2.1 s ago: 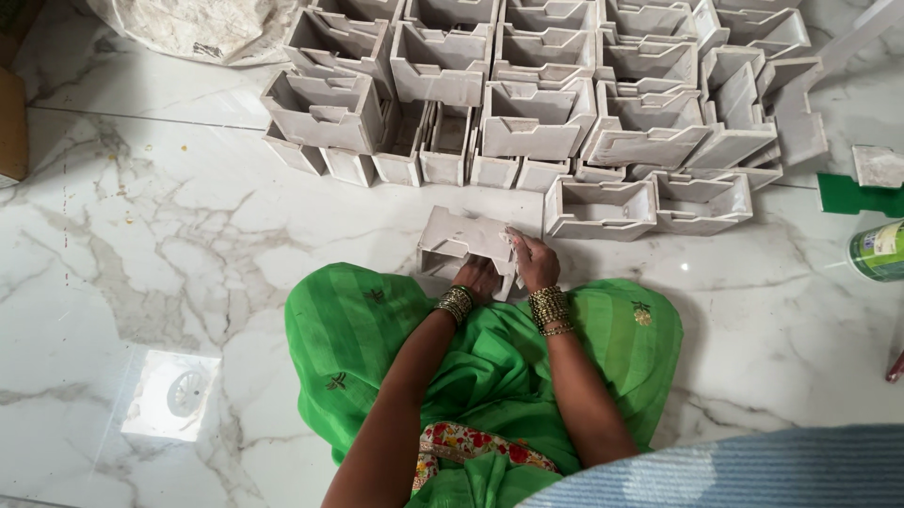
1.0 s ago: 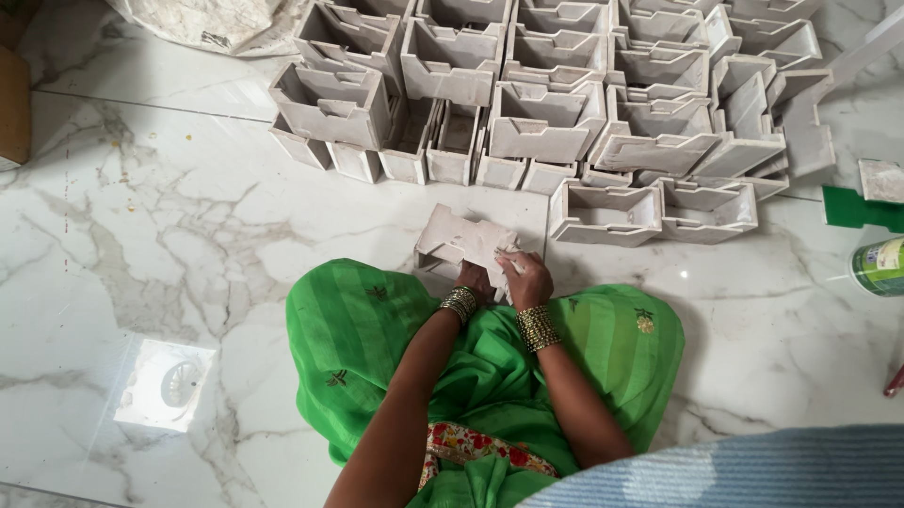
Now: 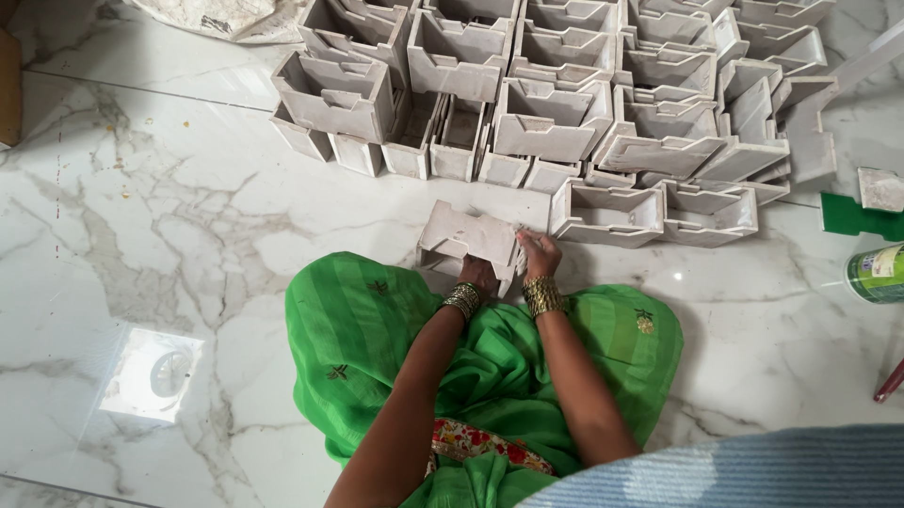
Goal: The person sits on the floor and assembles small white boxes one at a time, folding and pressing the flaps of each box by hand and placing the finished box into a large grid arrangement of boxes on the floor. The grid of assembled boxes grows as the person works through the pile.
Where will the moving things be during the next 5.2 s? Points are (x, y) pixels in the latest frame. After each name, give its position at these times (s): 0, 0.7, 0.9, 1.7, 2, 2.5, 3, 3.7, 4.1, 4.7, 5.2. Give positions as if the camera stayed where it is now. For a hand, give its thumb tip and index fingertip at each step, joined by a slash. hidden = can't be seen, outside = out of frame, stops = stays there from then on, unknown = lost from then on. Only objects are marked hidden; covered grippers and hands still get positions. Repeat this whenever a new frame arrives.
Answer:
white notched box: (469, 244) (467, 243) (467, 244) (473, 230) (479, 224) (495, 209) (530, 200) stops
white notched box: (332, 95) (332, 95) (332, 95) (332, 95) (332, 95) (332, 95) (332, 95) (332, 95) (331, 104) (375, 136) (441, 195)
small white rag: (521, 246) (519, 249) (521, 242) (529, 264) (523, 271) (501, 269) (500, 272) (497, 269) (499, 270) (498, 261) (498, 260)
left hand: (506, 272)/(507, 260) (506, 271)/(505, 258) (504, 267)/(505, 249) (503, 255)/(515, 251) (496, 237)/(509, 201) (445, 192)/(427, 180) (503, 222)/(482, 178) (353, 123)/(355, 65) (353, 108)/(356, 111) (402, 163)/(395, 154) (463, 206)/(456, 203)
right hand: (516, 217)/(519, 212) (513, 221)/(518, 218) (513, 215)/(517, 214) (537, 226)/(535, 227) (519, 234)/(522, 227) (484, 256)/(498, 234) (490, 265)/(505, 243) (486, 274)/(503, 232) (487, 275)/(503, 232) (484, 266)/(498, 228) (488, 261)/(495, 230)

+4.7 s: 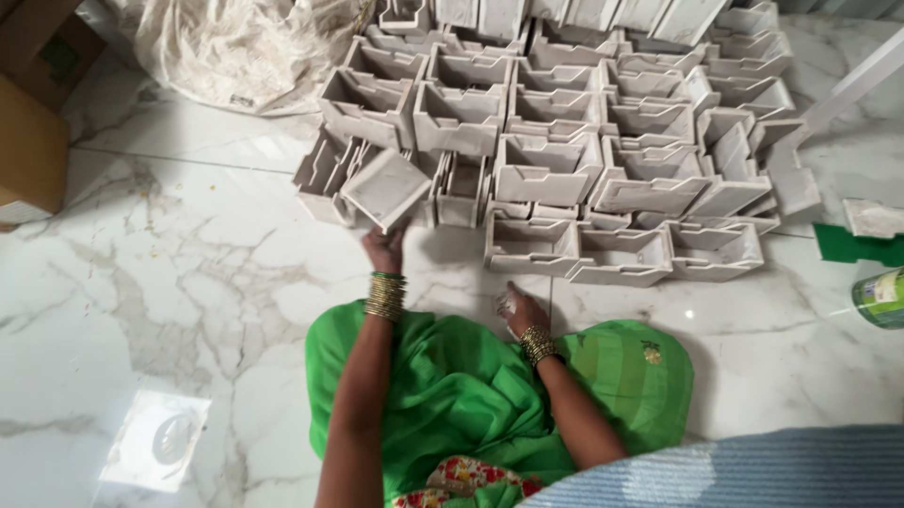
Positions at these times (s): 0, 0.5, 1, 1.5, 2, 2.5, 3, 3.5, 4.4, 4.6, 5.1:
white notched box: (386, 190) (449, 241) (472, 260) (477, 268) (482, 276) (482, 266) (480, 268) (481, 272) (474, 268) stops
small white rag: (506, 303) (506, 302) (506, 302) (514, 302) (517, 279) (505, 275) (509, 243) (500, 287) (486, 274) (478, 250) (466, 264)
left hand: (410, 214)/(404, 206) (469, 251)/(463, 249) (505, 266)/(500, 257) (522, 277)/(514, 270) (531, 270)/(528, 244) (511, 262)/(513, 246) (518, 276)/(517, 254) (514, 267)/(513, 256) (510, 267)/(501, 249) (511, 268)/(499, 248) (512, 257)/(512, 244)
right hand: (493, 309)/(504, 272) (496, 304)/(501, 273) (496, 301)/(501, 270) (505, 288)/(508, 274) (507, 264)/(508, 249) (501, 273)/(502, 260) (493, 233)/(501, 223) (494, 289)/(496, 281) (477, 276)/(483, 272) (468, 251)/(474, 248) (455, 268)/(458, 263)

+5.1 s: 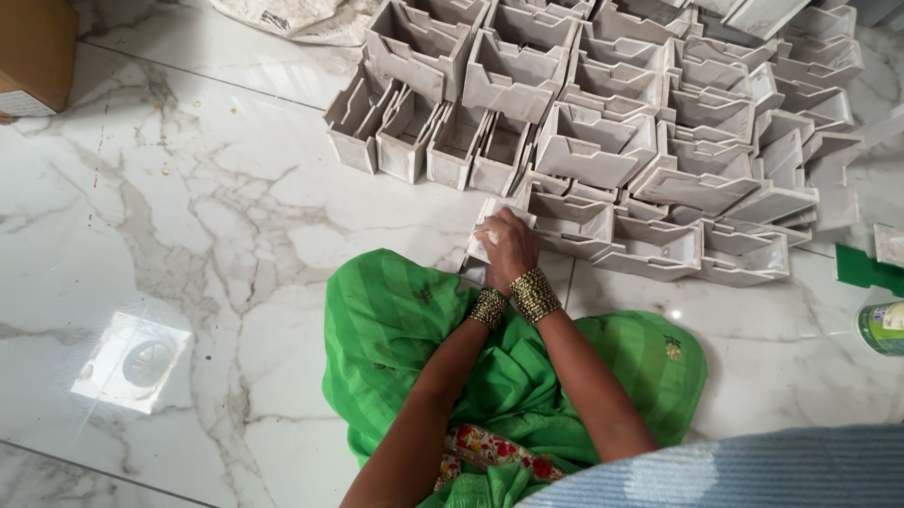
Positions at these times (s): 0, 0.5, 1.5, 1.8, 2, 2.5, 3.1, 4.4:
small white rag: (487, 233) (500, 198) (497, 200) (490, 253) (509, 246) (522, 210) (493, 252) (476, 213)
left hand: (533, 233)/(534, 219) (528, 247)/(522, 228) (526, 250)/(521, 227) (530, 240)/(532, 226) (530, 245)/(523, 224) (516, 236)/(509, 219) (450, 209)/(456, 208) (458, 192)/(482, 209)
right hand: (476, 235)/(480, 230) (488, 196)/(493, 195) (487, 197)/(495, 196) (480, 253)/(485, 249) (499, 242)/(503, 242) (512, 206)/(523, 205) (487, 248)/(492, 249) (468, 208)/(475, 208)

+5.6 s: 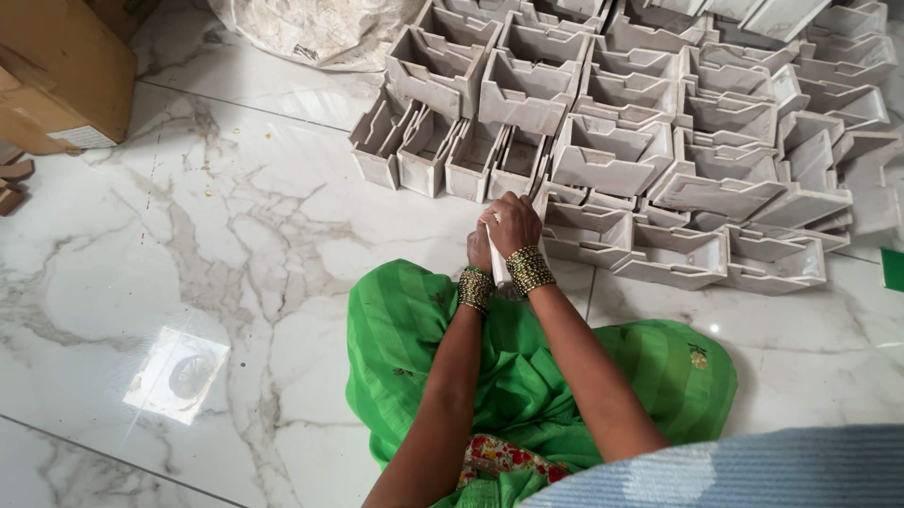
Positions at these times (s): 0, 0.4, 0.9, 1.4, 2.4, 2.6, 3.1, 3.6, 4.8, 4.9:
white notched box: (503, 257) (511, 245) (502, 253) (514, 245) (518, 256) (529, 261) (473, 261) (472, 267) (482, 260) (486, 257)
small white rag: (490, 217) (502, 250) (495, 219) (516, 267) (548, 260) (558, 280) (536, 302) (522, 296) (530, 305) (537, 299)
left hand: (501, 213)/(495, 202) (496, 209)/(501, 212) (503, 216)/(487, 198) (489, 205)/(509, 224) (486, 205)/(506, 234) (501, 208)/(511, 228) (528, 234)/(517, 249) (507, 238)/(508, 231) (530, 246)/(529, 234) (537, 260)/(530, 236)
right hand: (482, 211)/(488, 215) (496, 247)/(501, 250) (486, 215)/(493, 219) (508, 264)/(512, 262) (542, 252)/(546, 252) (552, 259)/(557, 259) (536, 277)/(539, 275) (512, 287)/(515, 286) (524, 286)/(527, 283) (527, 284)/(533, 282)

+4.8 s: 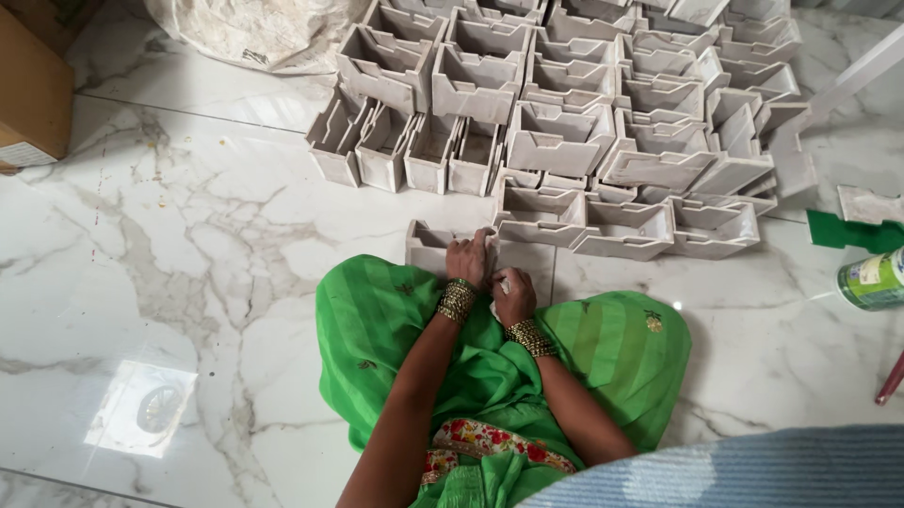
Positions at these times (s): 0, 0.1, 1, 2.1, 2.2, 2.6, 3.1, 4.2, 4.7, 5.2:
white notched box: (449, 251) (453, 249) (461, 258) (447, 211) (451, 213) (459, 229) (472, 242) stops
small white rag: (499, 291) (505, 285) (506, 303) (502, 287) (504, 286) (507, 281) (498, 261) (466, 261) (468, 255) (490, 253)
left hand: (494, 234)/(492, 222) (502, 247)/(494, 224) (460, 267)/(477, 268) (446, 192)/(432, 177) (441, 190)/(431, 180) (415, 186)/(439, 218) (433, 196)/(465, 213) (461, 198)/(464, 195) (448, 193)/(454, 205) (454, 194)/(451, 195)
right hand: (492, 273)/(495, 270) (495, 271)/(500, 268) (498, 286)/(497, 267) (485, 274)/(491, 251) (488, 272)/(494, 250) (495, 265)/(503, 258) (491, 248)/(494, 240) (459, 256)/(464, 255) (461, 250)/(467, 251) (482, 244)/(488, 248)

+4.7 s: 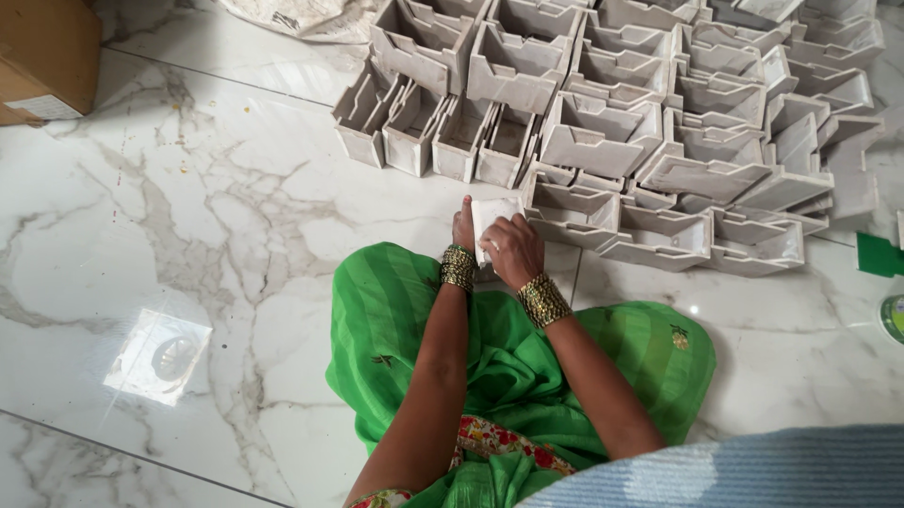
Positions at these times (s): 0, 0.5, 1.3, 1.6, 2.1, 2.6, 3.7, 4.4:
small white rag: (489, 248) (512, 248) (529, 255) (520, 246) (493, 196) (489, 227) (487, 201) (490, 215)
left hand: (473, 181)/(478, 194) (480, 183)/(476, 183) (486, 191)/(481, 176) (489, 198)/(467, 170) (492, 191)/(482, 179) (501, 200)/(476, 169) (482, 184)/(485, 183) (499, 197)/(474, 173)
right hand: (482, 242)/(488, 243) (504, 238)/(509, 242) (524, 246)/(529, 249) (511, 241)/(518, 243) (486, 190)/(489, 196) (487, 247)/(486, 222) (475, 197)/(482, 196) (480, 210)/(486, 211)

